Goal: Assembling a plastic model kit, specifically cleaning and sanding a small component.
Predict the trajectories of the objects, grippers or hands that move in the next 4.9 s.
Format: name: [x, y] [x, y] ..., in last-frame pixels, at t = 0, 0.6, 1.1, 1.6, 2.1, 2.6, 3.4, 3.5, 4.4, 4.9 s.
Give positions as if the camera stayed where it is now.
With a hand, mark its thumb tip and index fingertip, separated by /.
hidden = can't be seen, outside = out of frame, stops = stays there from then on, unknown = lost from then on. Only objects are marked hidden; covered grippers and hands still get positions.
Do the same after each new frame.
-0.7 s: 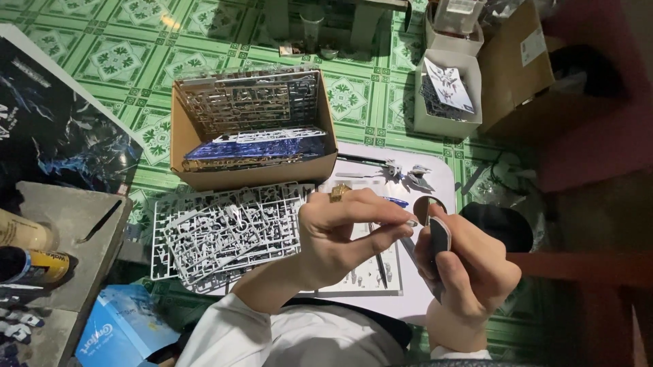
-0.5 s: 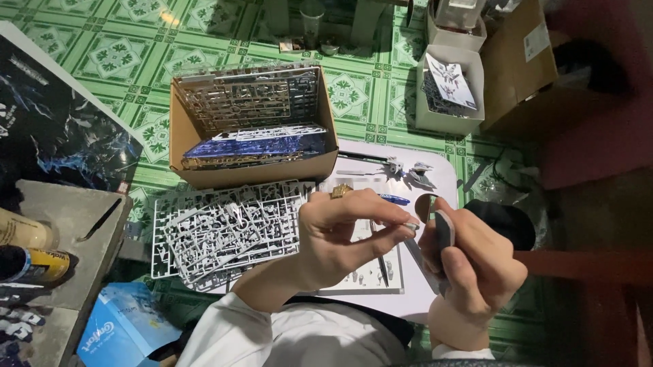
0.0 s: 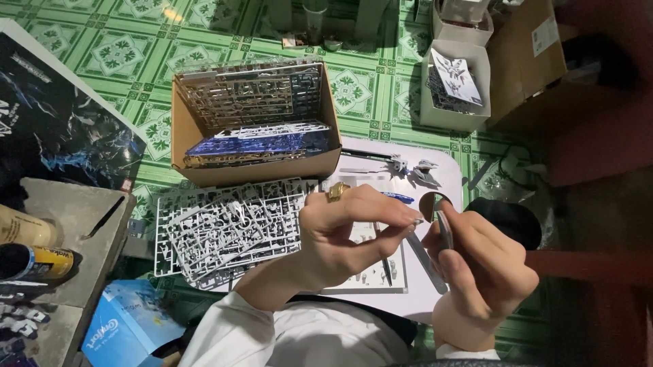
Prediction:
gray sanding sponge stick: [446, 242] [440, 236] [436, 234] [433, 230] [430, 228] [429, 220] [429, 218] [444, 220] [431, 230] [427, 227]
left hand: [406, 237]/[405, 224] [411, 243]/[414, 226] [410, 237]/[411, 221] [408, 223]/[410, 217] [390, 218]/[410, 214] [399, 214]/[413, 211] [396, 216]/[413, 210] [403, 217]/[409, 210] [408, 228]/[410, 216] [408, 222]/[410, 215]
right hand: [445, 251]/[452, 210] [433, 237]/[445, 215] [430, 234]/[439, 211] [429, 234]/[440, 207] [431, 232]/[439, 207] [432, 224]/[438, 198] [430, 227]/[439, 197] [443, 232]/[453, 197] [446, 238]/[437, 222] [444, 230]/[436, 218]

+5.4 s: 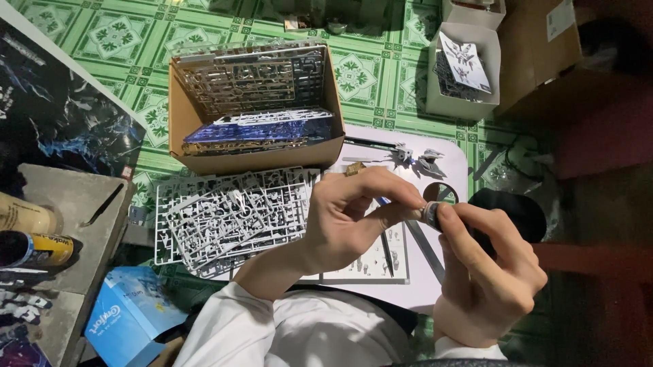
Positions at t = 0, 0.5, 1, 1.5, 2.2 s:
gray sanding sponge stick: [434, 217] [436, 219] [435, 212] [460, 209] [441, 198]
left hand: [410, 214]/[415, 205] [414, 213]/[418, 205] [412, 209]/[418, 199] [422, 223]/[425, 206] [407, 215]/[430, 199]
right hand: [451, 223]/[440, 209] [453, 226]/[443, 209] [451, 219]/[442, 204] [466, 219]/[466, 196] [450, 207]/[450, 191]

